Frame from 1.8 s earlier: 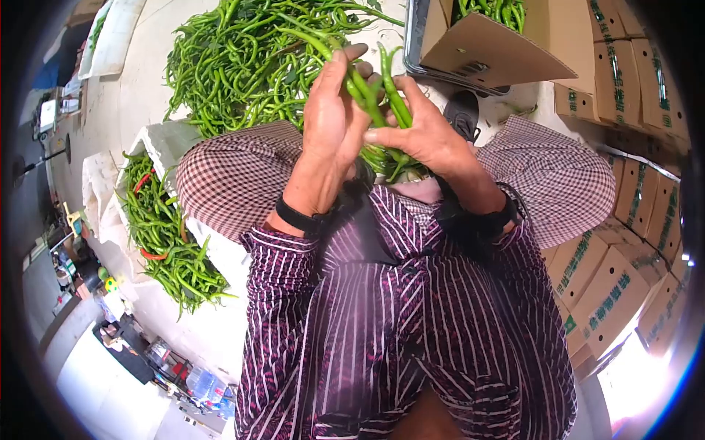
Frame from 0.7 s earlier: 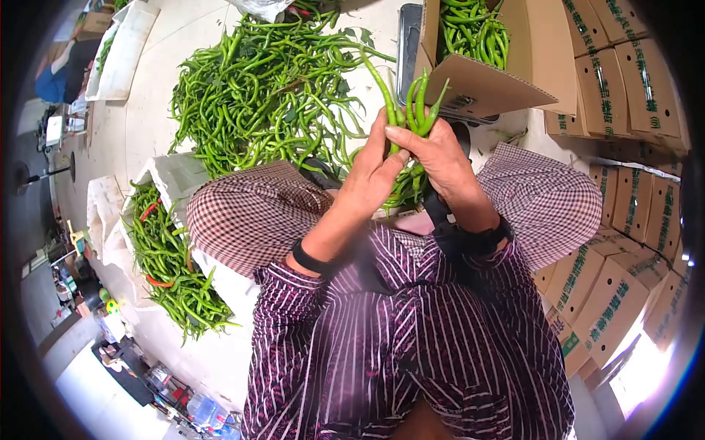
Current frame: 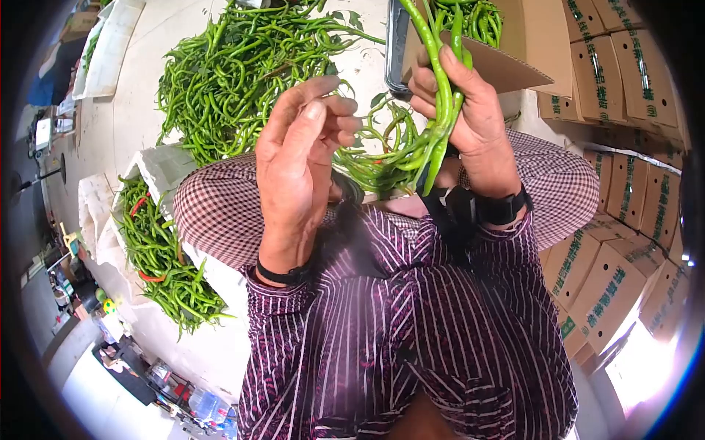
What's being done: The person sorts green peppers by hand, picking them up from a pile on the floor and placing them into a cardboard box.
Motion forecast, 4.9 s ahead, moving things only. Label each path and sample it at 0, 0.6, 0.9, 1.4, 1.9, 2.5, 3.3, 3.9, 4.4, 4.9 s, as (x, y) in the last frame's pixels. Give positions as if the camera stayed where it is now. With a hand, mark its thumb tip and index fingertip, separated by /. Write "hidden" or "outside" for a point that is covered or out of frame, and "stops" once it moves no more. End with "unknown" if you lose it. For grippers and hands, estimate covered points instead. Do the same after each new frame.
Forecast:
bunch of green peppers: (445, 93) (463, 56) (485, 26) (482, 18) hidden hidden hidden hidden hidden hidden
brownish green pepper: hidden hidden hidden (278, 72) (278, 72) (278, 72) hidden hidden (301, 86) (267, 46)
left hand: (312, 107)/(330, 82) (129, 171)/(139, 130) (151, 147)/(160, 123) (228, 163)/(228, 153) (262, 167)/(260, 163) (270, 142)/(263, 127) (268, 83)/(265, 83) (278, 75)/(268, 53) (294, 96)/(279, 74) (266, 50)/(265, 49)
right hand: (448, 52)/(424, 53) outside outside outside/(516, 2) (349, 97)/(349, 96) (335, 115)/(339, 116) (352, 79)/(351, 83) (362, 51)/(367, 39) (358, 60)/(363, 63) (333, 70)/(343, 72)

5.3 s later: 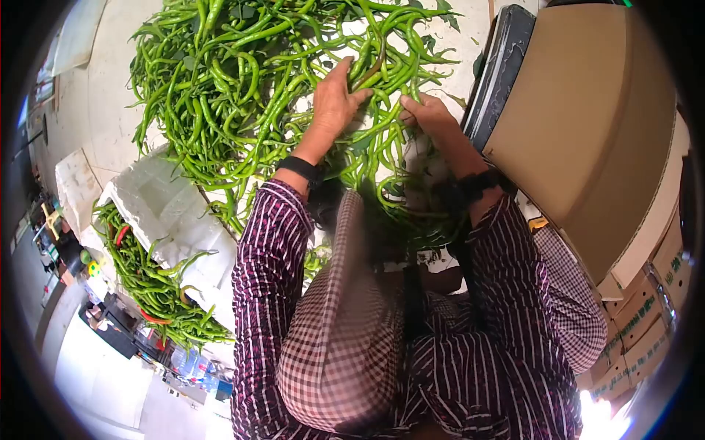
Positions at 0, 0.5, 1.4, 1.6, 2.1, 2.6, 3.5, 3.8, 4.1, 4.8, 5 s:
brownish green pepper: (372, 68) hidden hidden hidden (357, 123) (357, 123) hidden hidden hidden hidden hidden
bunch of green peppers: hidden (414, 98) (435, 92) (427, 78) (430, 86) (445, 112) (418, 32) (396, 31) (379, 49) (430, 108) (449, 114)
green pepper: hidden hidden hidden (334, 45) (312, 59) (300, 100) hidden hidden hidden hidden hidden
left hand: (372, 90)/(350, 57) (318, 87)/(301, 58) (347, 62)/(339, 43) (345, 61)/(329, 39) (327, 73)/(319, 60) (308, 107)/(308, 90) (376, 41)/(364, 23) (377, 40)/(360, 24) (386, 70)/(381, 54) (336, 84)/(311, 60) (320, 80)/(311, 75)
right hand: (402, 98)/(400, 108) (420, 91)/(425, 95) (437, 76)/(419, 74) (437, 73)/(410, 69) (446, 93)/(415, 90) (459, 91)/(434, 82) (410, 45)/(426, 37) (398, 46)/(406, 38) (399, 78)/(391, 61) (416, 132)/(408, 122) (445, 132)/(433, 120)

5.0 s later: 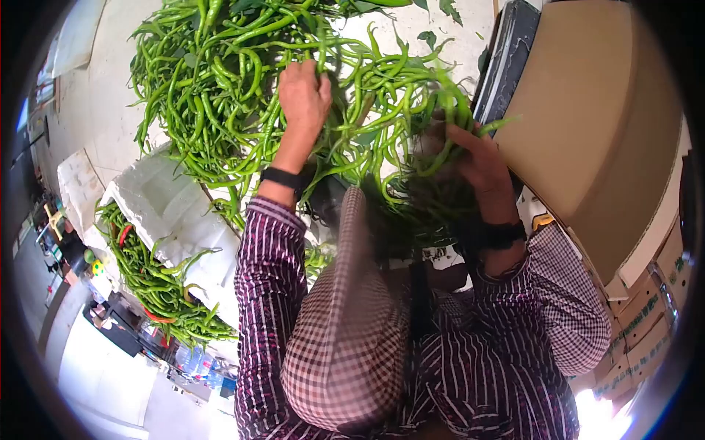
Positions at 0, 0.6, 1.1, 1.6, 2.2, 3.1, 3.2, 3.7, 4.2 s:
bunch of green peppers: (455, 110) (418, 116) (437, 145) (516, 238) (526, 296) (472, 277) (462, 277) (458, 297) (492, 273)
long curved green pepper: (322, 55) (351, 72) (426, 109) outside (440, 409) hidden hidden hidden hidden
left hand: (323, 76)/(314, 70) (382, 82)/(372, 71) (431, 158)/(431, 133) outside/(457, 434) (473, 417)/(484, 389) (502, 360)/(500, 329) (485, 349)/(485, 321) (476, 381)/(506, 327) (513, 363)/(517, 327)
right hand: (452, 128)/(439, 116) (419, 152)/(420, 128) (447, 217)/(450, 187) (512, 328)/(511, 291) (548, 365)/(550, 339) (486, 360)/(498, 354) (487, 367)/(504, 354) (572, 346)/(560, 332) (557, 329)/(538, 313)

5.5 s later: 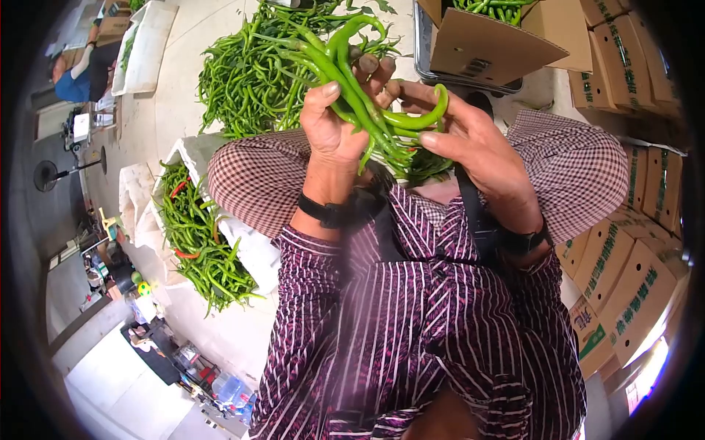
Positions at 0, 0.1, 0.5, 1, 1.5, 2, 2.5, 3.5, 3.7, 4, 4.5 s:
bunch of green peppers: (361, 97) (361, 97) (369, 91) outside outside hidden hidden hidden hidden hidden hidden
left hand: (326, 88)/(353, 50) (335, 86)/(355, 52) (357, 82)/(367, 48) outside (201, 13)/(216, 8) (335, 89)/(329, 78) (348, 73)/(348, 68) (347, 90)/(329, 78) (338, 82)/(333, 81) (337, 80)/(337, 75) (318, 67)/(308, 58)
right hand: (428, 132)/(406, 94) (441, 138)/(413, 98) (446, 134)/(420, 98) (468, 96)/(448, 87) (433, 72)/(421, 68) (386, 82)/(385, 83) (350, 79)/(354, 76) (352, 88)/(349, 81) (347, 84)/(345, 80) (341, 72)/(343, 76) (349, 61)/(351, 65)

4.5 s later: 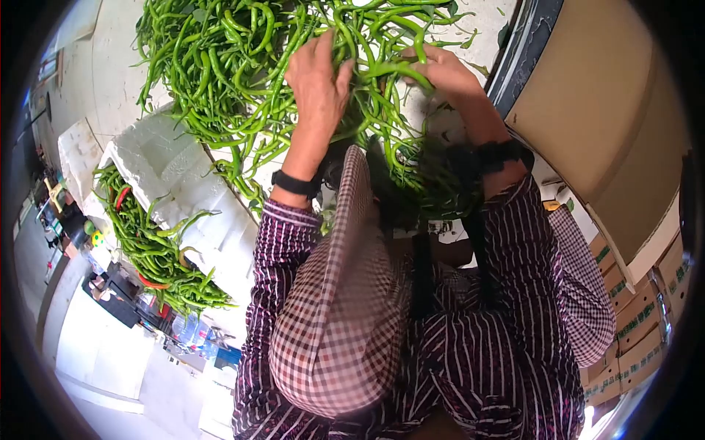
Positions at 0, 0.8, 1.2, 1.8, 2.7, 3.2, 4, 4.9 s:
bunch of green peppers: (410, 66) (447, 58) (416, 76) (439, 85) (454, 94) (453, 93) (480, 92) (491, 82)
left hand: (351, 58)/(336, 37) (377, 103)/(361, 88) (370, 85)/(371, 77) (342, 94)/(345, 82) (407, 89)/(404, 80) (433, 116)/(432, 102) (426, 24)/(423, 4) (458, 86)/(449, 62)
right hand: (402, 59)/(398, 57) (435, 66)/(429, 68) (407, 113)/(412, 96) (425, 114)/(427, 106) (442, 119)/(440, 101) (443, 112)/(441, 101) (456, 112)/(453, 101) (481, 92)/(474, 81)

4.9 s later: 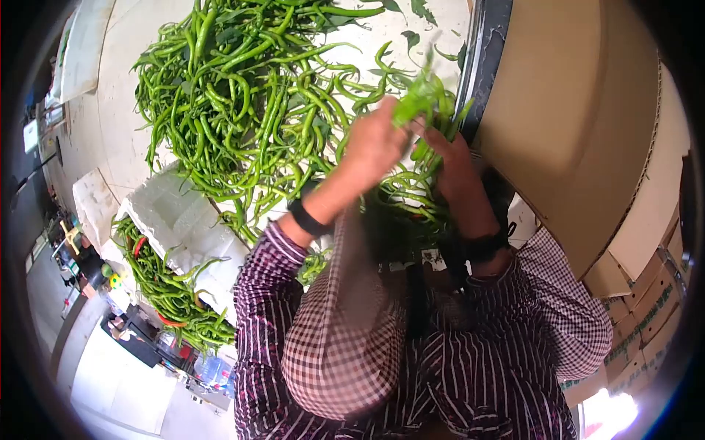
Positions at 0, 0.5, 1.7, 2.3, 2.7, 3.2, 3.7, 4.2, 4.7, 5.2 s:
bunch of green peppers: (438, 115) (448, 128) (462, 116) (457, 132) (480, 235) (472, 278) (498, 306) (487, 329) (490, 338) (481, 353)
small bunch of curly green peppers: hidden hidden (373, 81) (301, 92) (202, 247) hidden hidden hidden hidden hidden
left hand: (407, 127)/(399, 105) (368, 108)/(369, 103) (378, 90)/(370, 72) (298, 71)/(320, 54) (158, 241)/(204, 158) unknown
right hand: (426, 129)/(422, 119) (426, 134)/(430, 132) (435, 128)/(439, 128) (432, 149)/(434, 145) (449, 266)/(448, 248) (455, 303)/(479, 277) (488, 322)/(478, 295) (480, 336)/(470, 307) (474, 345)/(469, 315) (469, 357)/(460, 333)

